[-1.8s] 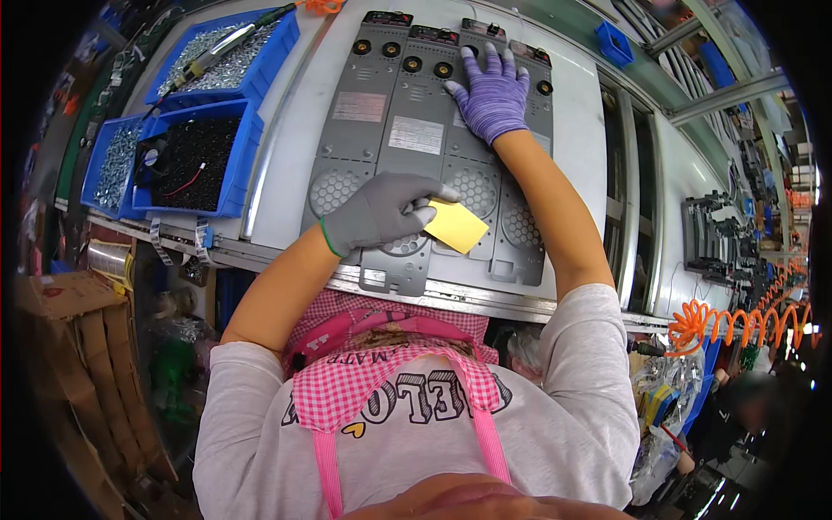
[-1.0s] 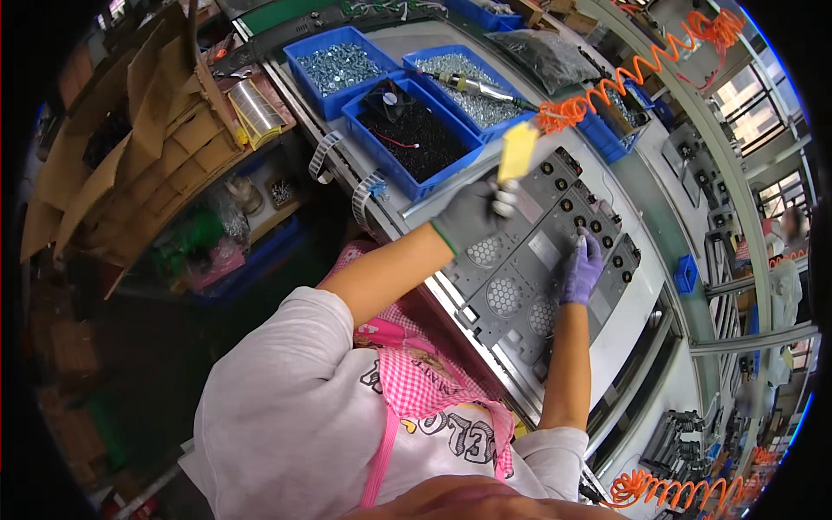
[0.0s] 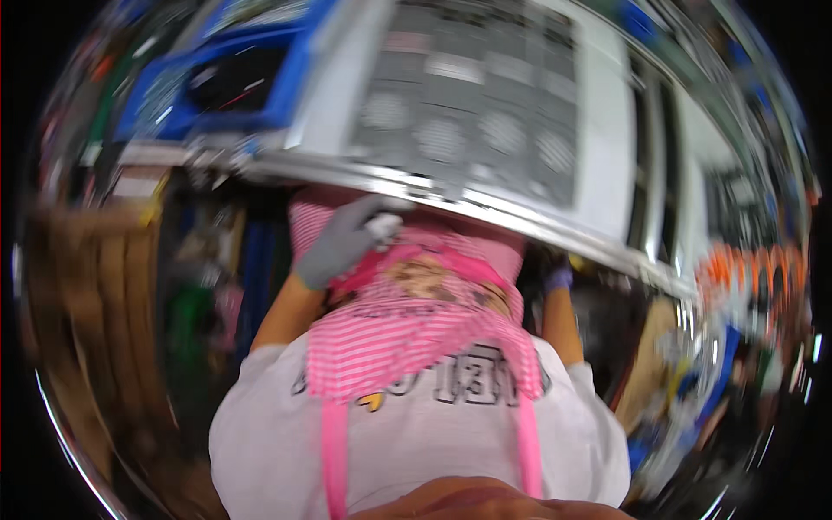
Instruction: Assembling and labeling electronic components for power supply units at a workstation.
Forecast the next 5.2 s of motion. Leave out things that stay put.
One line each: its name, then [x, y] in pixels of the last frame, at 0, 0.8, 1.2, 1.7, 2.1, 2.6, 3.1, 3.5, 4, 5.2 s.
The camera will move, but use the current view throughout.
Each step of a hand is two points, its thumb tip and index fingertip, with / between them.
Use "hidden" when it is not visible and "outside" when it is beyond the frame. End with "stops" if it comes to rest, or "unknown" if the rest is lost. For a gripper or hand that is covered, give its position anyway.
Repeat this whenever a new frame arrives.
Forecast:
long strip of barcode labels: hidden [247, 191] [261, 205] [350, 226] [347, 240] [398, 247] [320, 242] [338, 216] [324, 207] [385, 197]
left hand: [390, 220]/[401, 209] [285, 198]/[290, 189] [263, 188]/[277, 179] [254, 198]/[257, 190] [231, 201]/[186, 196] [383, 222]/[380, 212] [444, 242]/[445, 221] [447, 221]/[443, 187] [468, 214]/[462, 199] [511, 228]/[515, 204]
right hand: [546, 241]/[537, 233] [504, 252]/[498, 242] [309, 238]/[294, 169] [487, 248]/[480, 203] [445, 254]/[431, 184] [458, 238]/[446, 167] [452, 193]/[449, 139] [476, 196]/[464, 188] [481, 214]/[492, 204] [531, 159]/[540, 166]

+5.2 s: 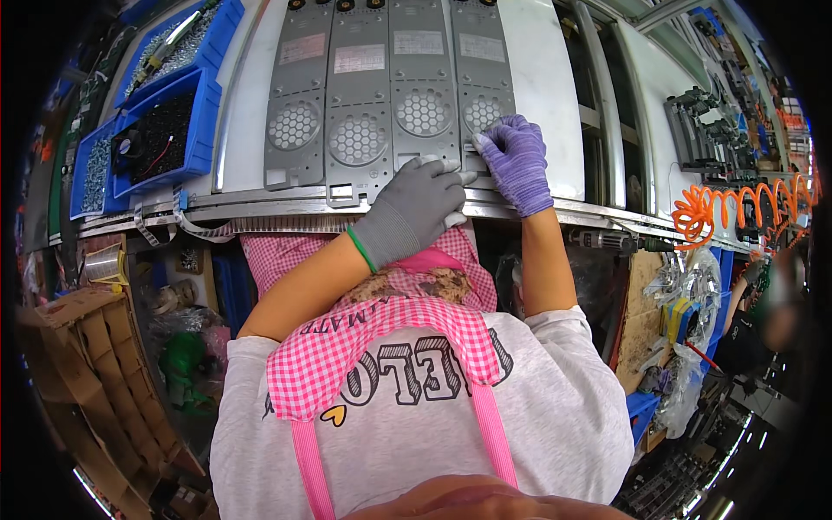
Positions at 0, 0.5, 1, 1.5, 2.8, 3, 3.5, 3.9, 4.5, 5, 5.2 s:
long strip of barcode labels: [299, 225] [299, 225] [292, 233] [277, 242] [262, 223] [249, 234] [236, 236] [257, 249] [241, 240] stops
small white barcode sticker: hidden hidden hidden [420, 180] hidden hidden hidden [405, 149] stops
left hand: [463, 219]/[463, 191] [462, 217]/[454, 201] [460, 202]/[453, 187] [420, 184]/[395, 175] [413, 212]/[398, 195] [398, 208]/[380, 199] [370, 188]/[364, 187] [366, 200]/[365, 192] [350, 210]/[336, 202] stops
right hand: [476, 136]/[490, 140] [473, 142]/[490, 145] [492, 149]/[506, 134] [423, 180]/[430, 170] [421, 144]/[436, 144] [400, 148]/[419, 145] [397, 166]/[408, 142] [376, 199]/[377, 183] [359, 159]/[371, 156] [351, 162]/[366, 159] [352, 160]/[366, 157]

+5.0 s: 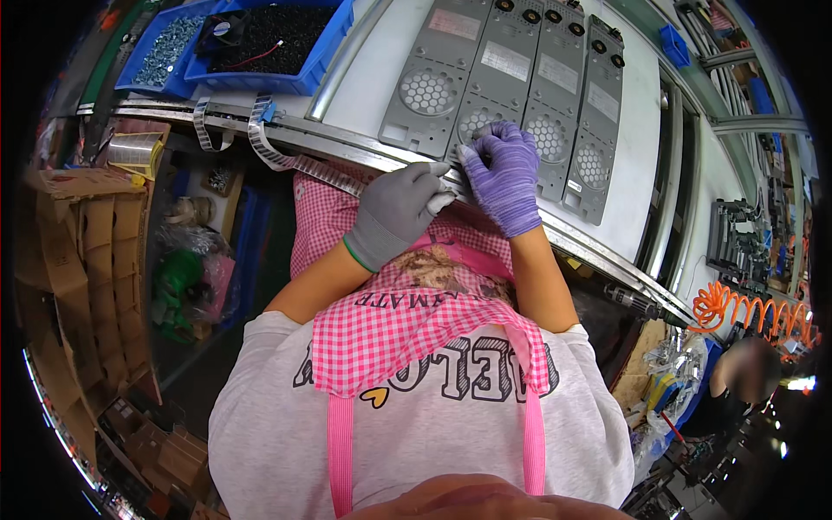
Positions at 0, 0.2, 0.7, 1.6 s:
left hand: [452, 197]/[438, 184] [453, 197]/[438, 185] [451, 194]/[438, 184] [419, 171]/[406, 167]
right hand: [465, 149]/[477, 152] [466, 147]/[478, 150] [462, 151]/[479, 156] [431, 168]/[443, 159]

